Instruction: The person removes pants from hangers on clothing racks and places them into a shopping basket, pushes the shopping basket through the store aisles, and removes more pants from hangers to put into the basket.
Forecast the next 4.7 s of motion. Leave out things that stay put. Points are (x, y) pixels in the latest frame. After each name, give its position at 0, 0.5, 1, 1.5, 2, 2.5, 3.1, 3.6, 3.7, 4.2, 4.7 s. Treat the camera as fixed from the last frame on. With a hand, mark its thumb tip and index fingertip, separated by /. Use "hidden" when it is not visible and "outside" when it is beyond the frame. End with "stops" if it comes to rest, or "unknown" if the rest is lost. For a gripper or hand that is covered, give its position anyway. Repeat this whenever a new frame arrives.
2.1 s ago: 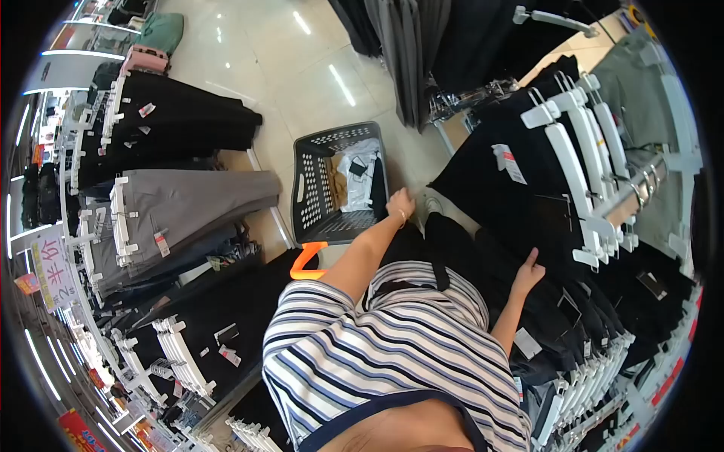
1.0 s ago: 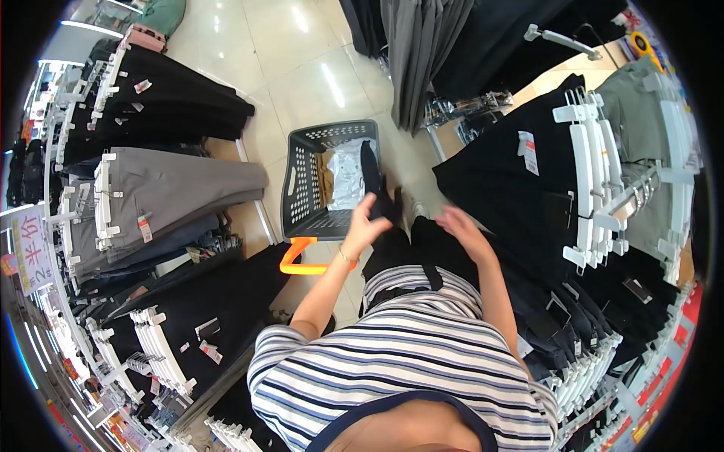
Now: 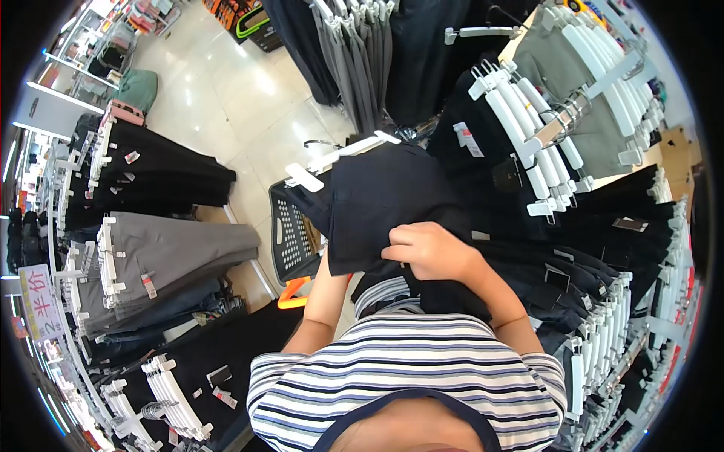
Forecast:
black pants on white hanger with white price tag: (385, 203) (405, 185) (424, 202) (439, 231) (471, 236) (476, 187) (491, 183) (501, 174) (497, 171) (506, 235) (498, 230)
left hand: (338, 201)/(363, 186) (312, 219)/(355, 164) (343, 234)/(369, 185) (311, 238)/(360, 204) (397, 213)/(413, 164) (454, 105)/(452, 97) (460, 100)/(460, 95) (549, 233)/(566, 217) (542, 234)/(559, 220) (545, 232)/(557, 223) (545, 223)/(563, 207)
right hand: (412, 256)/(395, 255) (441, 260)/(421, 250) (432, 272)/(414, 262) (528, 234)/(530, 204) (548, 254)/(556, 236) (526, 217)/(533, 211) (526, 228)/(537, 225) (528, 235)/(535, 235) (529, 236)/(535, 237) (538, 236)/(543, 238) (537, 234)/(541, 235)

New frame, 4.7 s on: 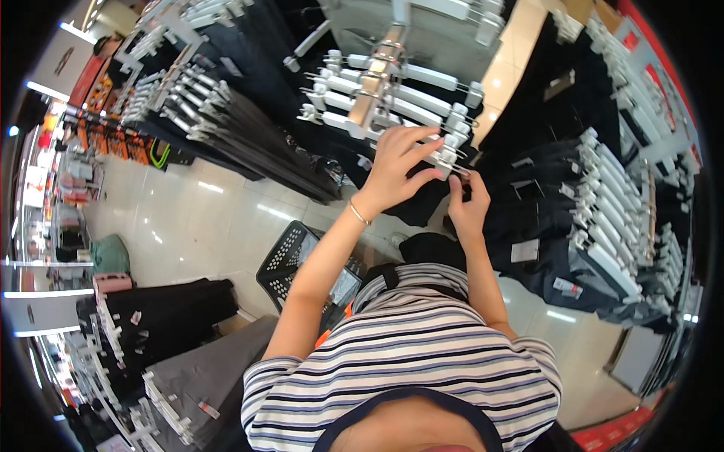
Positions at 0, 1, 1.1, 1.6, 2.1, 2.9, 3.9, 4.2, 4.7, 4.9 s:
black pants on white hanger with white price tag: (413, 203) (364, 175) (369, 171) (386, 176) (385, 167) (390, 184) (386, 197) (385, 195) (383, 202) (386, 204)
left hand: (437, 169)/(440, 143) (323, 119)/(320, 112) (329, 120)/(325, 120) (331, 133)/(315, 121) (335, 129)/(335, 129) (364, 179)/(344, 169) (334, 198)/(350, 195) (353, 205)/(351, 198) (324, 209)/(349, 200) (331, 210)/(352, 203)
right hand: (452, 178)/(458, 176) (417, 194)/(426, 193) (417, 193)/(429, 193) (429, 198)/(455, 167) (430, 171)/(445, 156) (434, 181)/(443, 169) (436, 192)/(439, 185) (430, 194)/(433, 194) (447, 199)/(430, 196) (444, 203)/(439, 199)

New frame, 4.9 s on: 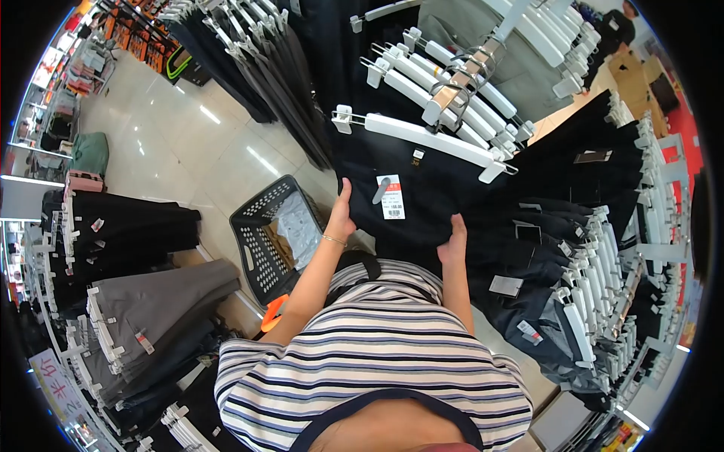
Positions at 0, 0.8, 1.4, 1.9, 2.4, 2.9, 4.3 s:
gray shopping basket with orange handle: (281, 235) (281, 235) (281, 235) (258, 258) (257, 292) (245, 293) (222, 214)
black pants on white hanger with white price tag: (409, 194) (403, 192) (400, 196) (349, 204) (349, 204) (349, 204) hidden
left hand: (345, 179)/(367, 180) (366, 208)/(371, 202) (351, 196)/(372, 200) (313, 259)/(308, 263) (302, 304)/(307, 313) (295, 270)/(299, 276) (250, 432)/(257, 439)
right hand: (454, 214)/(450, 208) (400, 219)/(398, 223) (400, 230)/(393, 228) (375, 225)/(371, 227) (311, 248)/(313, 251) (303, 275)/(288, 268) (203, 399)/(194, 398)

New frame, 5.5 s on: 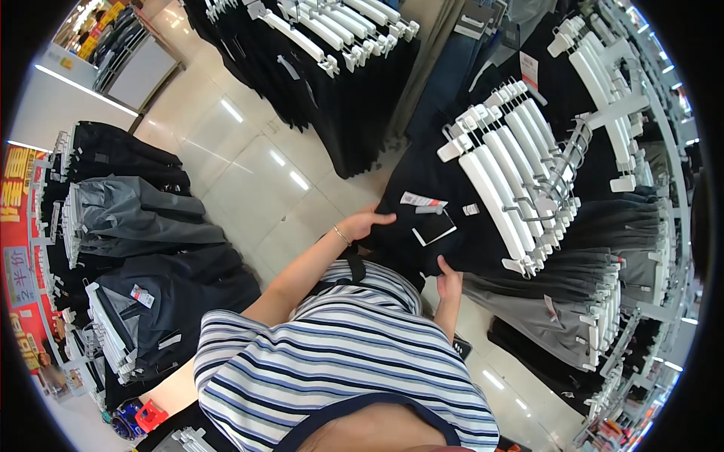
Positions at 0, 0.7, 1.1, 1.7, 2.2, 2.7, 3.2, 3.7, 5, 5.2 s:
black pants on white hanger with black and white tags: (436, 220) (431, 228) (427, 216) (449, 218) (448, 206) stops
black pants on white hanger with black and white tags: (339, 113) (339, 113) (339, 113) (339, 113) (317, 96) (311, 112) (307, 114) (302, 117) (321, 114) (313, 116)
left hand: (393, 216)/(399, 205) (389, 190)/(403, 204) (387, 211)/(385, 204) (353, 193)/(358, 195) (270, 143)/(275, 145) (272, 124)/(274, 119) (282, 147)/(286, 134) (247, 109)/(279, 115) (278, 164)/(282, 161) (261, 156)/(271, 168)
right hand: (441, 257)/(451, 244) (467, 250)/(447, 244) (447, 257)/(444, 250) (414, 246)/(418, 258) (321, 108)/(333, 103) (317, 121)/(306, 122) (278, 138)/(297, 127) (320, 122)/(308, 125) (302, 142)/(302, 146) (295, 142)/(291, 144)

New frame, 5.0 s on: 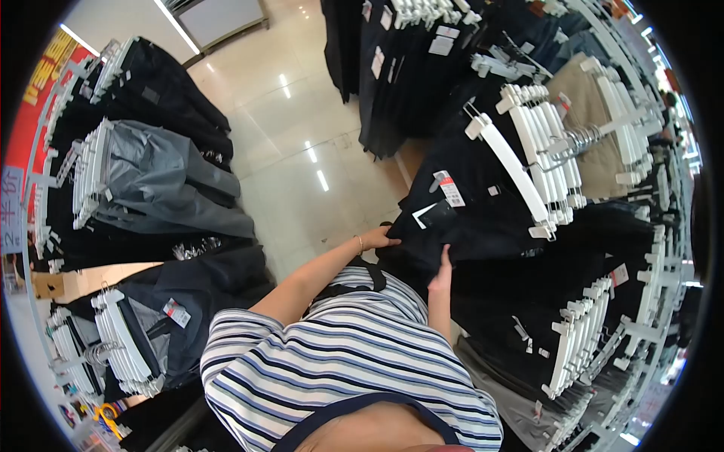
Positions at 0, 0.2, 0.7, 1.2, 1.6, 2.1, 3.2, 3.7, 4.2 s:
gray shopping basket with orange handle: (432, 402) (432, 402) (432, 402) (432, 402) (432, 402) (432, 402) (412, 451) outside (388, 442)
black pants on white hanger with black and white tags: (458, 209) (458, 213) (452, 195) (438, 202) (453, 194) stops
left hand: (402, 242)/(399, 233) (398, 235)/(392, 242) (385, 202)/(395, 208) (371, 212)/(372, 205) (386, 229)/(388, 225) (419, 282)/(421, 282) (404, 430)/(411, 438) (441, 427)/(441, 431) (435, 424)/(436, 426)
right hand: (448, 245)/(436, 239) (446, 246)/(432, 236) (445, 232)/(426, 228) (440, 254)/(449, 246) (437, 283)/(438, 275) (440, 380)/(447, 379) (383, 434)/(384, 434) (423, 422)/(420, 421) (423, 413)/(419, 414)

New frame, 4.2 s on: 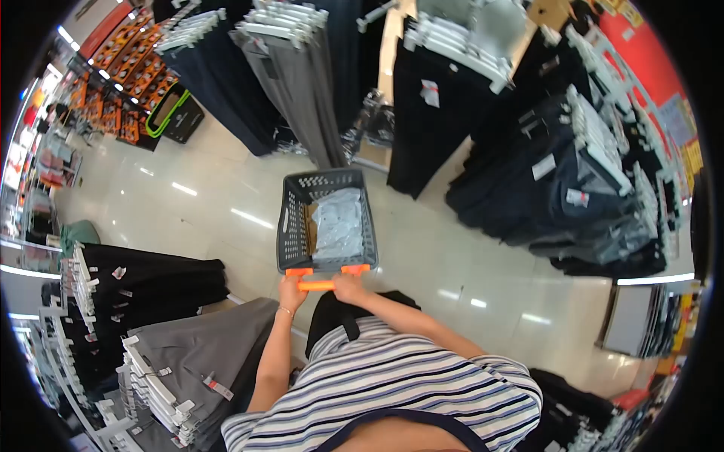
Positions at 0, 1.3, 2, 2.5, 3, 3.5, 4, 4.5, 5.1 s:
gray shopping basket with orange handle: (328, 223) (468, 254) (516, 266) (553, 276) (575, 286) (595, 296) (610, 298) (619, 298) (628, 287)
left hand: (306, 285)/(303, 284) (438, 238)/(442, 235) (503, 245)/(506, 245) (551, 256)/(553, 254) (579, 264)/(580, 266) (602, 285)/(603, 285) (617, 292)/(617, 290) (626, 295)/(627, 295) (634, 297)/(635, 295)
right hand: (338, 289)/(338, 284) (431, 269)/(437, 271) (498, 273)/(502, 276) (544, 279)/(548, 282) (573, 286)/(572, 289) (595, 306)/(594, 307) (611, 309)/(610, 310) (623, 311)/(621, 312) (633, 308)/(632, 309)

